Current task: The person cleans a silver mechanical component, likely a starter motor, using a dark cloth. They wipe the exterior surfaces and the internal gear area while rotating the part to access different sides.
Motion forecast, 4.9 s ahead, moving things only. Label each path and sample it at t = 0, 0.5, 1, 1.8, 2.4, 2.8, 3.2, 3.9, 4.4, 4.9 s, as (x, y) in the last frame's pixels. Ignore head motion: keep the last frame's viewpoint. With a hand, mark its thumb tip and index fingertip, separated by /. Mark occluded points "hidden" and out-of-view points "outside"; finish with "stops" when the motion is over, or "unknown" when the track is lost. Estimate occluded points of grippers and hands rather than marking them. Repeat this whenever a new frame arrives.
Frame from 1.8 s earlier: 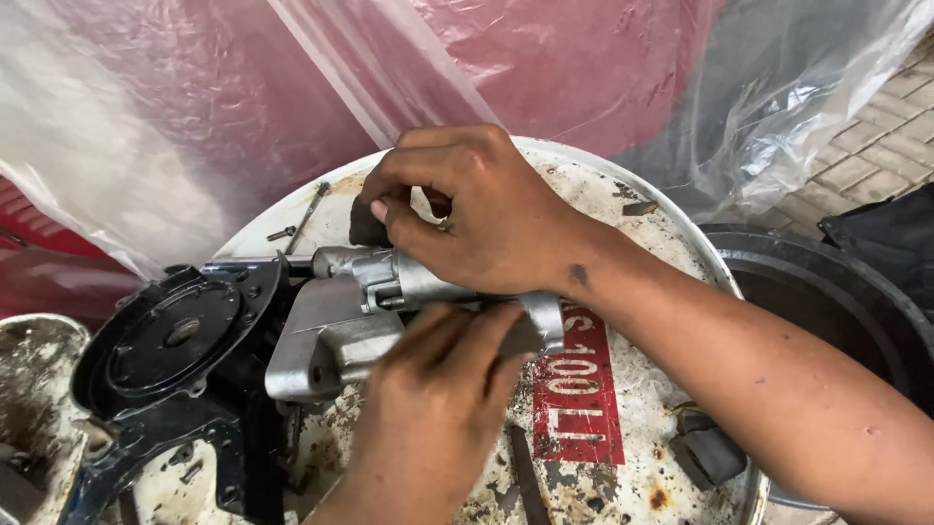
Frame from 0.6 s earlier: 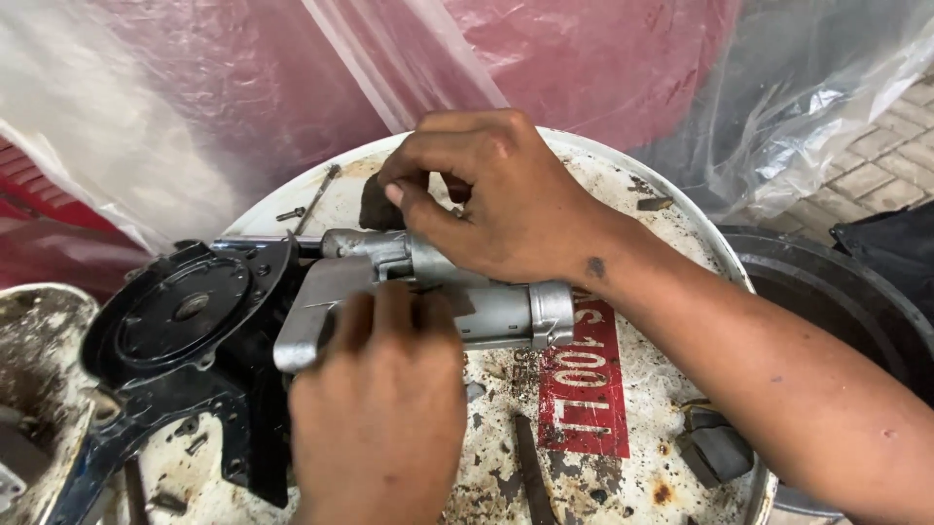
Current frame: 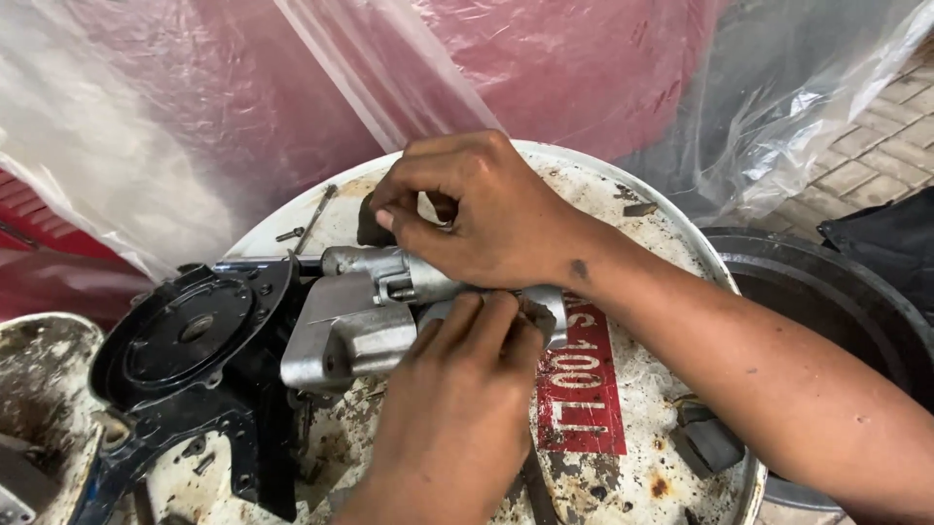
small dark cloth: (534, 321) (470, 383) (516, 322) (466, 289) (313, 330) hidden hidden hidden (322, 355) (364, 397)
left hand: (500, 387)/(529, 335) (431, 436)/(451, 396) (489, 353)/(513, 315) (464, 333)/(489, 296) (367, 340)/(367, 312) (312, 339)/(337, 335) (353, 390)/(340, 377) (362, 348)/(369, 334) (355, 323)/(332, 335) (358, 507)/(381, 446)
right hand: (375, 215)/(370, 215) (384, 212)/(377, 209) (374, 218)/(371, 213) (380, 214)/(376, 218) (374, 209)/(380, 213) (371, 211)/(383, 218) (367, 225)/(366, 221) (384, 222)/(387, 223) (392, 224)/(395, 230) (378, 240)/(388, 232)

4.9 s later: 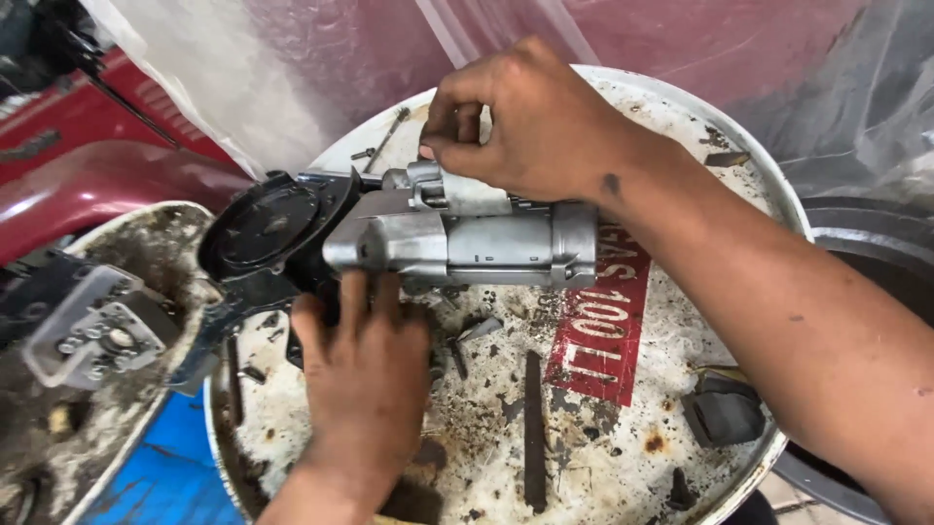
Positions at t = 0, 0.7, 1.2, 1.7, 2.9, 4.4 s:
small dark cloth: (409, 309) hidden hidden (434, 187) (442, 204) (273, 170)
left hand: (391, 397)/(418, 353) (342, 279)/(374, 235) (367, 271)/(370, 250) (422, 191)/(448, 188) (409, 227)/(430, 216) (277, 184)/(267, 201)
right hand: (426, 163)/(436, 156) (423, 131)/(420, 130) (430, 120)/(432, 82) (429, 123)/(428, 111) (424, 137)/(422, 130) (432, 144)/(422, 132)

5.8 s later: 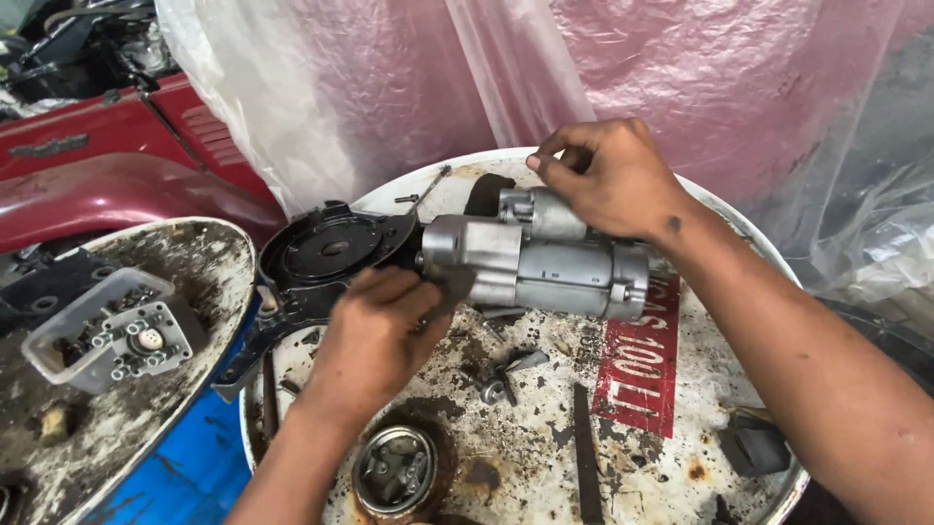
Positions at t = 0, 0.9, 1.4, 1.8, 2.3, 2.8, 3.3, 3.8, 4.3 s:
silver starter motor: (531, 260) (539, 245) (537, 258) (538, 258) (482, 247) (540, 259) (524, 258) (519, 245) (506, 249)
small dark cloth: (445, 287) (462, 302) (437, 306) (441, 295) (420, 277) (390, 251) (400, 91) (486, 143) (502, 149)
left hand: (447, 311)/(446, 312) (470, 310)/(445, 312) (448, 306)/(447, 313) (439, 287)/(437, 299) (394, 226)/(387, 236) (408, 227)/(399, 220) (365, 73)/(353, 42) (444, 129)/(460, 112) (437, 166)/(477, 108)
right hand: (542, 179)/(537, 177) (543, 157)/(548, 175) (487, 244)/(507, 183) (501, 250)/(534, 201) (511, 209)/(525, 177) (600, 178)/(591, 160) (561, 174)/(550, 180) (676, 57)/(622, 89) (529, 192)/(546, 102)

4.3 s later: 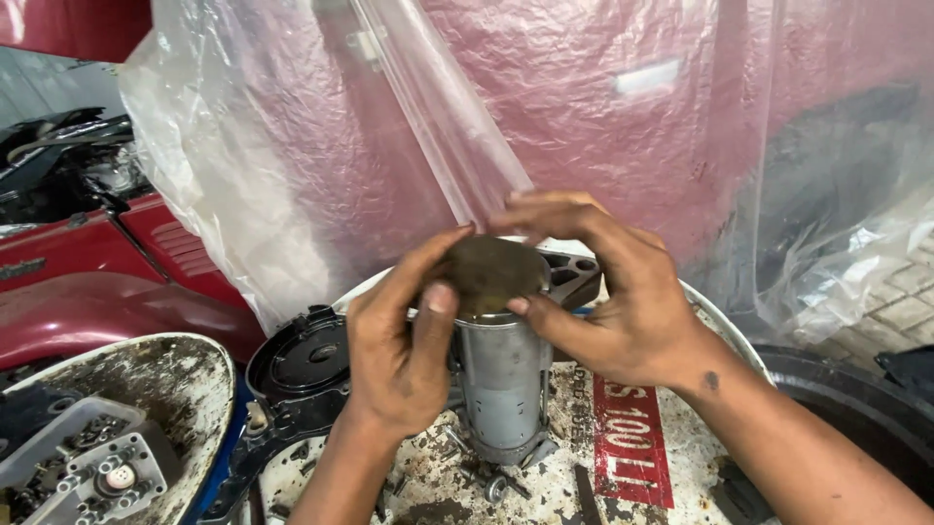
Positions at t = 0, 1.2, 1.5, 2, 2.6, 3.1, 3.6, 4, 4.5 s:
silver starter motor: (504, 357) (510, 370) (509, 351) (506, 366) (506, 358) (476, 331) (454, 326) (454, 324) (455, 333)
small dark cloth: (489, 273) (687, 245) (500, 397) (518, 336) (554, 342) (496, 439) (511, 380) (491, 424) (563, 345)
left hand: (441, 295)/(464, 241) (496, 324)/(473, 278) (512, 324)/(465, 292) (499, 315)/(463, 287) (495, 300)/(445, 287) (444, 280)/(410, 283) (406, 257)/(386, 273) (403, 255)/(381, 277) (401, 257)/(377, 282)
right hand: (514, 303)/(520, 234) (675, 272)/(716, 241) (506, 410)/(523, 449) (566, 337)/(548, 326) (564, 371)/(556, 358) (516, 453)/(484, 458) (527, 423)/(500, 427) (534, 450)/(489, 454) (569, 390)/(566, 387)

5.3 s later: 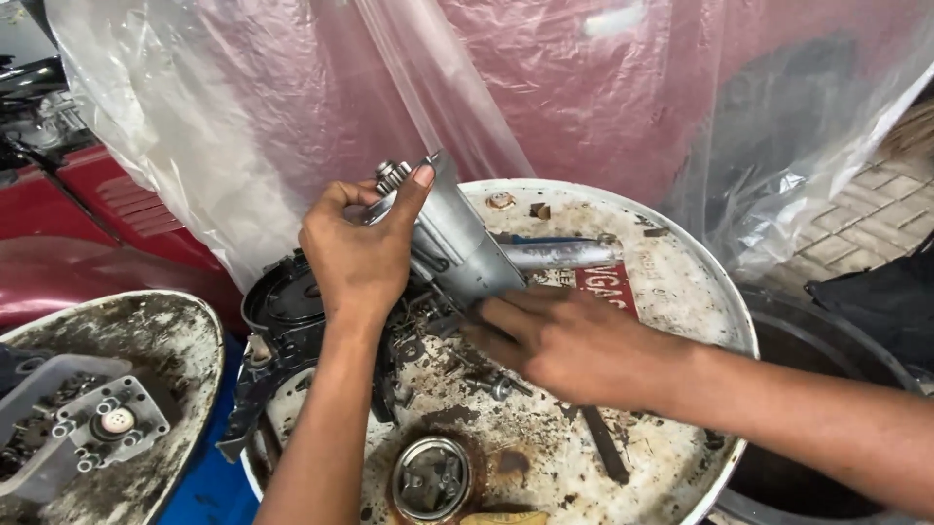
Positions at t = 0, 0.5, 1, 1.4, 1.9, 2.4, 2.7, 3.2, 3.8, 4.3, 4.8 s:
silver starter motor: (454, 245) (455, 256) (462, 234) (496, 239) (513, 227) (518, 234) (519, 241) (516, 230) (516, 230) (513, 231) (503, 231)
small dark cloth: (470, 319) (521, 337) (477, 298) (510, 270) (525, 292) (531, 320) (529, 318) (526, 289) (517, 321) (525, 280) (535, 276)
left hand: (419, 173)/(381, 209) (428, 179)/(393, 209) (473, 196)/(430, 185) (506, 209)/(483, 164) (535, 217)/(514, 161) (535, 215)/(516, 163) (534, 218)/(514, 164) (534, 221)/(514, 163) (539, 218)/(516, 164) (534, 215)/(513, 165) (523, 209)/(503, 161)
right hand: (532, 345)/(491, 342) (576, 352)/(550, 356) (522, 318)/(490, 309) (526, 298)/(520, 294) (537, 319)/(538, 335) (567, 341)/(528, 354) (533, 339)/(519, 343) (549, 307)/(523, 320) (538, 320)/(534, 340) (565, 290)/(536, 309) (550, 278)/(545, 301)

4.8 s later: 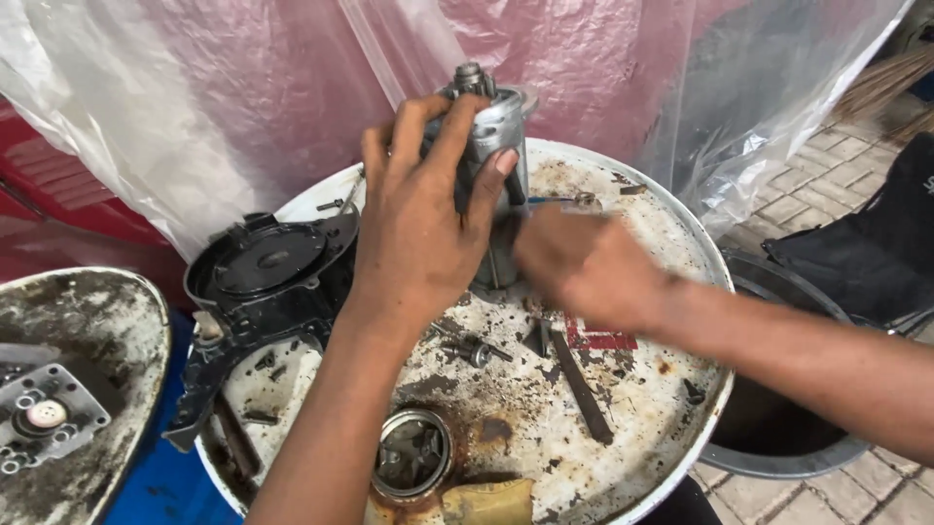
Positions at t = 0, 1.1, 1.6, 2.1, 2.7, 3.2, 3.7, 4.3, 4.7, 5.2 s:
small dark cloth: (518, 233) (510, 243) (492, 281) (488, 250) (485, 283) (520, 293) (558, 268) (564, 240) (503, 232) (503, 249)
left hand: (510, 153)/(485, 99) (516, 168)/(497, 96) (523, 169)/(501, 99) (497, 167)/(479, 91) (492, 174)/(476, 98) (489, 166)/(473, 103) (481, 158)/(466, 101) (466, 146)/(457, 101) (457, 145)/(462, 101) (465, 159)/(480, 97)
right hand: (534, 235)/(529, 261) (528, 264)/(526, 280) (496, 321)/(495, 316) (497, 267)/(501, 291) (517, 296)/(489, 306) (566, 324)/(565, 340) (615, 287)/(580, 289) (622, 260)/(610, 275) (542, 235)/(515, 229) (525, 258)/(515, 260)

